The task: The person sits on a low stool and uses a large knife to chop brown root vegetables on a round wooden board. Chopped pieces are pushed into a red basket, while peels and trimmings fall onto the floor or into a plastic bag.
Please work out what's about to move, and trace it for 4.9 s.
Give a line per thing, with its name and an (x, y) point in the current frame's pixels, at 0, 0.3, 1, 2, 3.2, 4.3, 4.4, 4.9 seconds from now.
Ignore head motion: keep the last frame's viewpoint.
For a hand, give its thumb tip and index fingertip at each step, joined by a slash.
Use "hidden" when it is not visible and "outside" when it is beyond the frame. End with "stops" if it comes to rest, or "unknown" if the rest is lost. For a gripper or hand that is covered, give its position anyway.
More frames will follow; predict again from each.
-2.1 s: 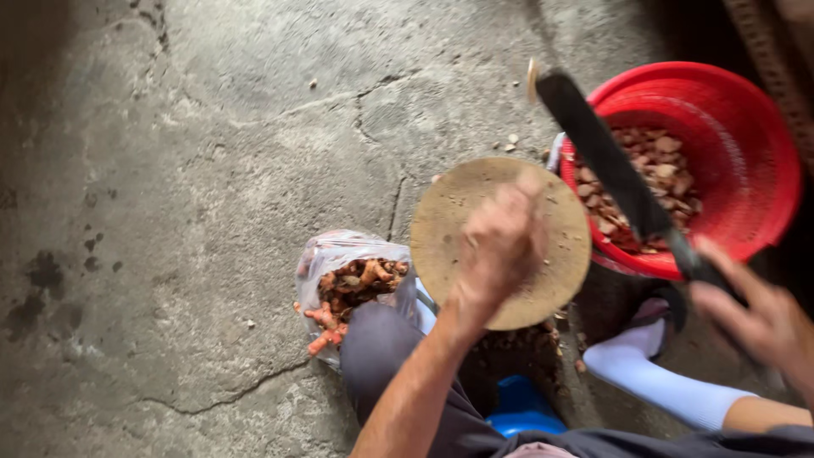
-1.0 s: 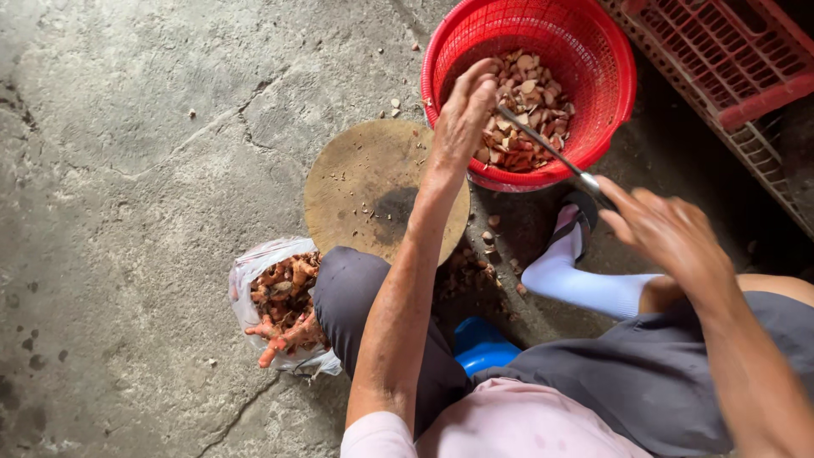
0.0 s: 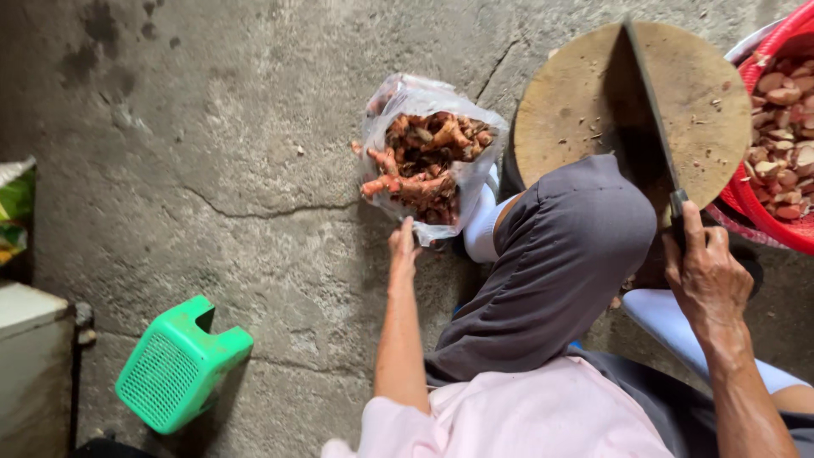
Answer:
large black-handled knife: (659, 134) (651, 129) (652, 132) (639, 163) (646, 154) (721, 197) (684, 184) (647, 155)
small knobby brown root: hidden hidden hidden (580, 140) (588, 170) (573, 166) (573, 166) (585, 161)
left hand: (405, 210)/(414, 222) (400, 212)/(398, 216) (457, 137)/(462, 115) (565, 150)/(561, 135) (564, 195)/(569, 185) (645, 263)/(661, 244) (618, 246)/(632, 233) (556, 188)/(551, 180)
right hand: (663, 242)/(689, 206) (655, 240)/(677, 201) (657, 238)/(679, 197) (631, 256)/(666, 223) (623, 261)/(666, 227) (679, 290)/(725, 261) (654, 284)/(697, 254) (630, 256)/(671, 223)

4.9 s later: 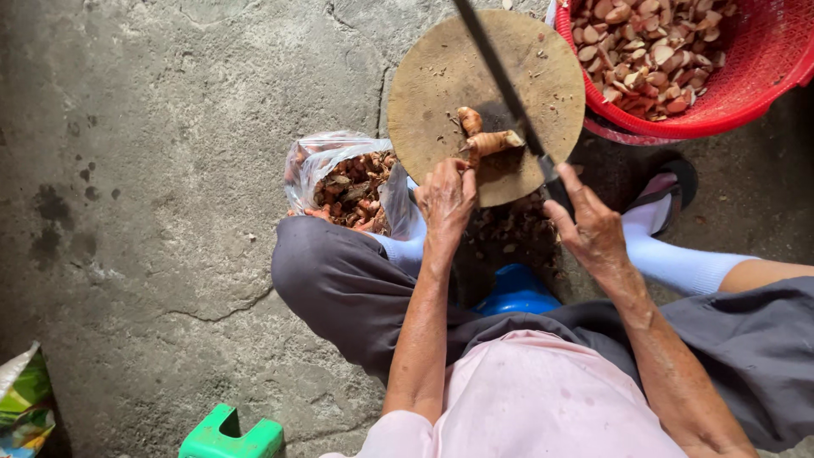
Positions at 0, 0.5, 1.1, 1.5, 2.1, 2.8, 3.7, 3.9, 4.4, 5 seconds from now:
large black-handled knife: (519, 114) (509, 100) (520, 100) (501, 106) (523, 96) (489, 118) (505, 119) (514, 102) (497, 116) (497, 104)
left hand: (469, 172)/(463, 168) (480, 173)/(468, 169) (487, 174)/(474, 172) (488, 173)/(475, 168) (490, 173)/(475, 169) (490, 174)/(475, 168) (485, 171)/(470, 156) (469, 174)/(465, 160) (470, 173)/(465, 161) (470, 166)/(465, 153)
right hand: (551, 205)/(566, 163) (548, 196)/(559, 153) (551, 200)/(566, 158) (541, 198)/(552, 155) (546, 198)/(562, 155) (526, 206)/(534, 165) (535, 208)/(547, 169) (545, 197)/(559, 156) (530, 197)/(538, 156) (539, 198)/(548, 154)

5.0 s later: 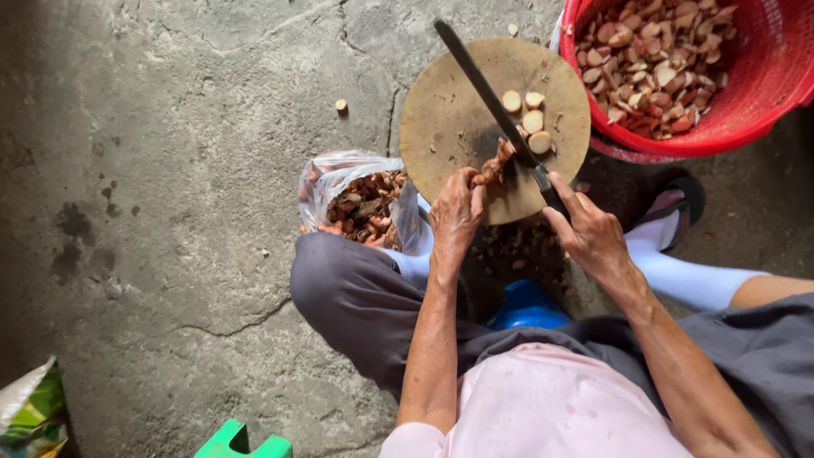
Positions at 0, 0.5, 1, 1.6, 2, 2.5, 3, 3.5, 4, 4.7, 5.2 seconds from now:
large black-handled knife: (505, 123) (497, 116) (496, 113) (491, 112) (497, 137) (484, 131) (483, 132) (487, 122) (489, 122) (476, 147) (474, 156)
right hand: (547, 213)/(555, 170) (550, 213)/(557, 171) (552, 218)/(560, 176) (542, 221)/(548, 180) (543, 215)/(550, 173) (541, 219)/(545, 177) (539, 220)/(545, 178) (544, 218)/(552, 177) (542, 220)/(550, 179) (529, 225)/(531, 185) (527, 230)/(528, 190)

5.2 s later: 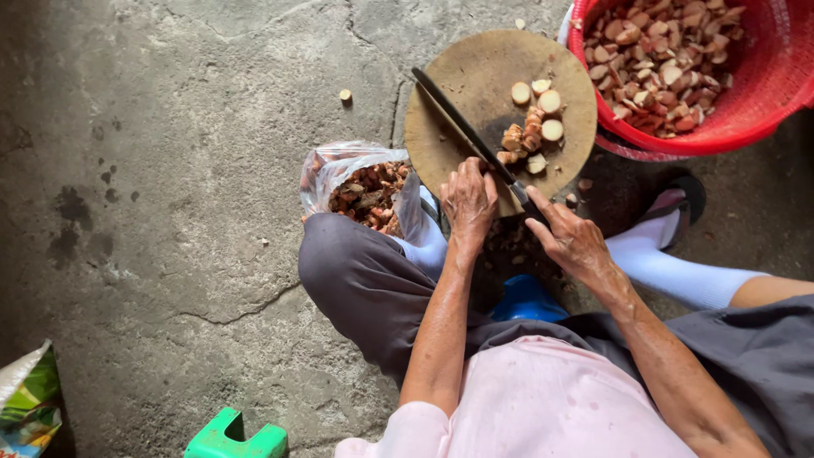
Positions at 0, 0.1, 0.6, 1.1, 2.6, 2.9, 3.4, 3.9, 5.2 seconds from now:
large black-handled knife: (481, 149) (495, 138) (592, 189) (542, 187) (702, 121) (564, 135) (541, 114) stops
pale cut root chunk: hidden hidden hidden hidden (531, 113) (487, 108) hidden hidden hidden
handful of loose root slices: hidden hidden hidden hidden (581, 195) (581, 195) (581, 195) (568, 211) (589, 210)
left hand: (488, 176)/(478, 163) (488, 174)/(479, 163) (541, 121)/(521, 89) (523, 121)/(515, 106) (538, 119)/(520, 108) (484, 113)/(481, 120) (576, 86)/(566, 40) (482, 196)/(479, 165) (520, 210)/(524, 173)
right hand: (529, 226)/(532, 186) (540, 225)/(548, 186) (594, 266)/(606, 233) (551, 261)/(560, 226) (644, 220)/(684, 188) (563, 223)/(578, 184) (616, 190)/(613, 186) (550, 226)/(555, 211) (591, 213)/(580, 216)

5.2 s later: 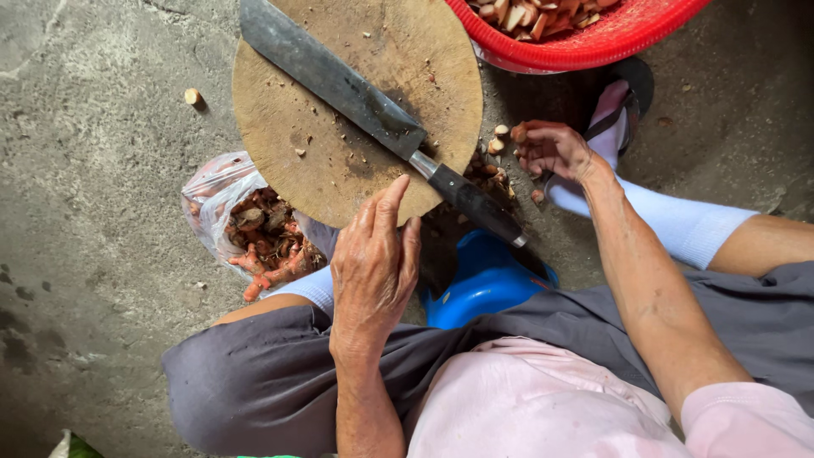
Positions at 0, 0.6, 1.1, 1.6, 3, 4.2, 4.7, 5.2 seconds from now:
large black-handled knife: (379, 121) (379, 121) (379, 121) (379, 121) (334, 152) (339, 68) (310, 100) (330, 113)
small round root slice: (192, 97) (192, 97) (192, 97) (192, 97) (192, 97) (179, 81) hidden hidden
handful of loose root slices: (520, 134) (507, 143) (515, 140) (509, 141) hidden hidden hidden hidden
left hand: (413, 221)/(400, 175) (408, 223)/(395, 179) (409, 229)/(395, 184) (407, 228)/(392, 184) (503, 209)/(487, 160) (173, 62)/(168, 65) outside (334, 236)/(326, 224)
right hand: (527, 130)/(516, 137) (497, 139)/(499, 115) (505, 122)/(501, 125) (504, 148)/(499, 140) (471, 185)/(458, 128) (501, 176)/(485, 135) (460, 155)/(451, 99) (453, 132)/(444, 75)

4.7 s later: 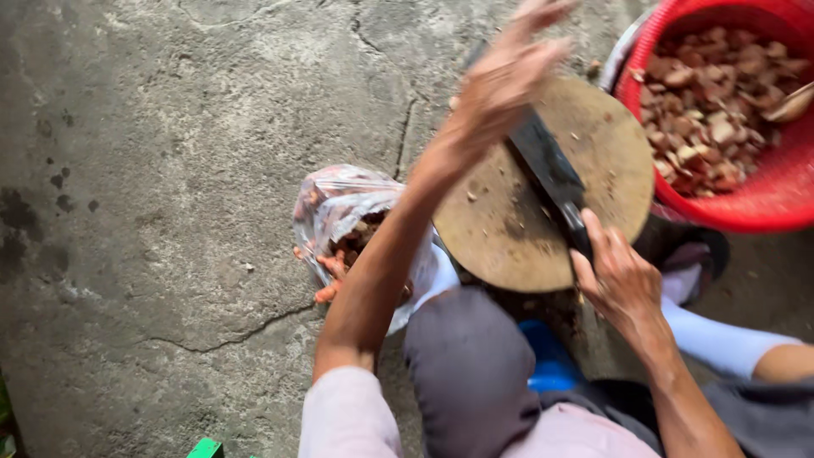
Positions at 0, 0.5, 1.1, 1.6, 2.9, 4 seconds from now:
large black-handled knife: (556, 178) (556, 176) (560, 182) (575, 191) (568, 203) (591, 213)
large branched reddish root: (334, 274) (334, 274) (353, 280) (288, 218) (489, 177) (509, 221)
left hand: (554, 45)/(561, 13) (405, 277)/(402, 263) (385, 257)/(387, 258) (207, 260)/(223, 224) (463, 212)/(423, 177) (488, 284)/(497, 245)
right hand: (574, 257)/(591, 212) (576, 237)/(593, 192) (590, 233)/(599, 196) (597, 234)/(599, 198) (578, 281)/(597, 242) (587, 276)/(613, 233)

